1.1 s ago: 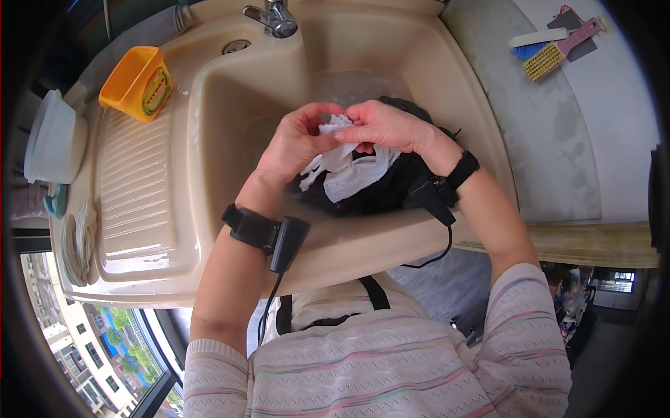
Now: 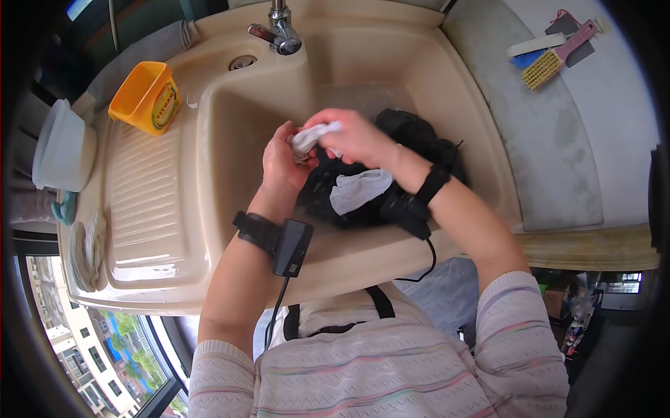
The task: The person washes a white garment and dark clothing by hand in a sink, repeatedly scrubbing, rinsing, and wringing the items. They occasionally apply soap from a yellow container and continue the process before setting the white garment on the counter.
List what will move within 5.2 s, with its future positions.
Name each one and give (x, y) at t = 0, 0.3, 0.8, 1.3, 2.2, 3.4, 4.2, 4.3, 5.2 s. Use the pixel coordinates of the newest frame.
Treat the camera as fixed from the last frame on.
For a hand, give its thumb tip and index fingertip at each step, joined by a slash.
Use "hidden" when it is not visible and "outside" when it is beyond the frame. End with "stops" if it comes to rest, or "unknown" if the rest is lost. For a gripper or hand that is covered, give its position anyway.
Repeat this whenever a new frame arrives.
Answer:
small white sock: (312, 137) (311, 140) (310, 145) hidden hidden hidden (347, 162) (320, 163) hidden
white sock: (359, 190) (359, 190) (359, 190) (359, 190) (385, 176) (428, 166) (357, 107) (346, 114) (300, 165)
left hand: (297, 130)/(306, 128) (296, 122)/(310, 133) (296, 118)/(309, 131) (291, 123)/(304, 128) (345, 143)/(342, 139) (375, 133)/(378, 138) (344, 147)/(335, 123) (324, 143)/(324, 127) (289, 129)/(299, 131)
right hand: (322, 143)/(310, 136) (292, 124)/(303, 132) (300, 114)/(308, 127) (286, 125)/(298, 135) (414, 106)/(416, 121) (395, 120)/(399, 133) (362, 94)/(349, 85) (359, 104)/(348, 96) (284, 128)/(291, 134)

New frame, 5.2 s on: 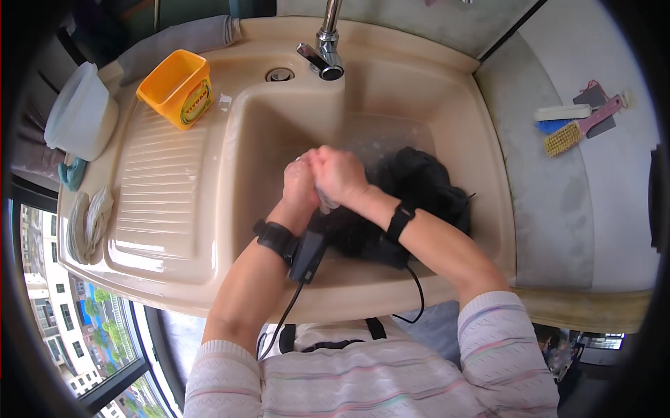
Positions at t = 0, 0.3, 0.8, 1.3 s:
white sock: (326, 199) (344, 158) (342, 153) (307, 169)
left hand: (316, 155)/(324, 158) (314, 146)/(300, 141) (317, 153)/(314, 151) (303, 166)/(307, 160)
right hand: (313, 155)/(318, 161) (364, 131)/(372, 132) (360, 165)/(360, 158) (304, 156)/(305, 149)

